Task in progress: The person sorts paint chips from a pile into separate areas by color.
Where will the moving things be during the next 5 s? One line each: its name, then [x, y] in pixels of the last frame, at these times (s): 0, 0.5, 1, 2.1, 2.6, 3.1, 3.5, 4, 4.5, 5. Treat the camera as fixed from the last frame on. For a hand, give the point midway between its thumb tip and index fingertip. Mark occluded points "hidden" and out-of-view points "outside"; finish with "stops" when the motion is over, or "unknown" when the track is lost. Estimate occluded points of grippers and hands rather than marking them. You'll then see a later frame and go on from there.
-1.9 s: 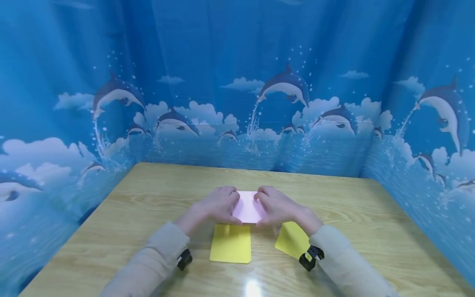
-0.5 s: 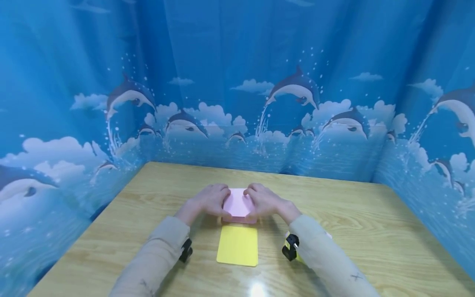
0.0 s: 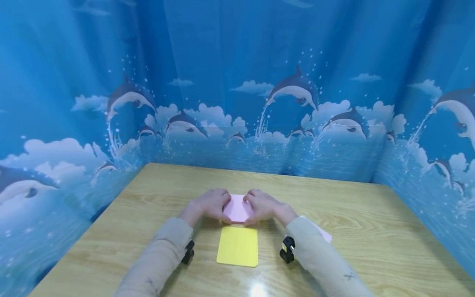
yellow paint chip: [295, 246] [295, 246] [295, 246] [295, 246] [307, 248] [307, 250] [307, 248] [305, 247] [304, 248] [297, 237]
left hand: [230, 210] [230, 212] [236, 207] [280, 228] [294, 242] [299, 249] [300, 249] [299, 247] [299, 247] [291, 237]
right hand: [243, 212] [242, 215] [250, 204] [304, 226] [309, 247] [309, 250] [309, 250] [307, 248] [306, 249] [300, 240]

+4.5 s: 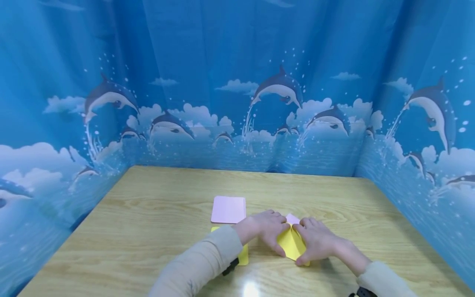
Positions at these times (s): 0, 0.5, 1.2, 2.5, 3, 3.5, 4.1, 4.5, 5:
yellow paint chip: [292, 243] [286, 233] [257, 232] [234, 248] [247, 249] stops
pink paint chip: [293, 220] [293, 220] [293, 220] [293, 220] [293, 220] [293, 220] [296, 232] [297, 234] [297, 237]
left hand: [287, 242] [279, 234] [250, 232] [224, 249] [234, 238] [256, 222] [277, 227] [287, 232] [289, 237]
right hand: [294, 245] [289, 235] [261, 235] [233, 250] [248, 236] [276, 226] [294, 231] [298, 237] [297, 238]

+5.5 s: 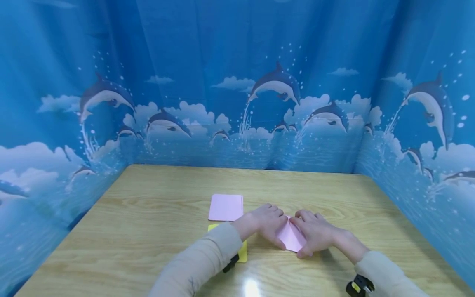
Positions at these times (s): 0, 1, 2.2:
pink paint chip: [291, 236] [266, 215] [228, 203]
left hand: [285, 235] [260, 216] [224, 204]
right hand: [292, 237] [273, 217] [235, 203]

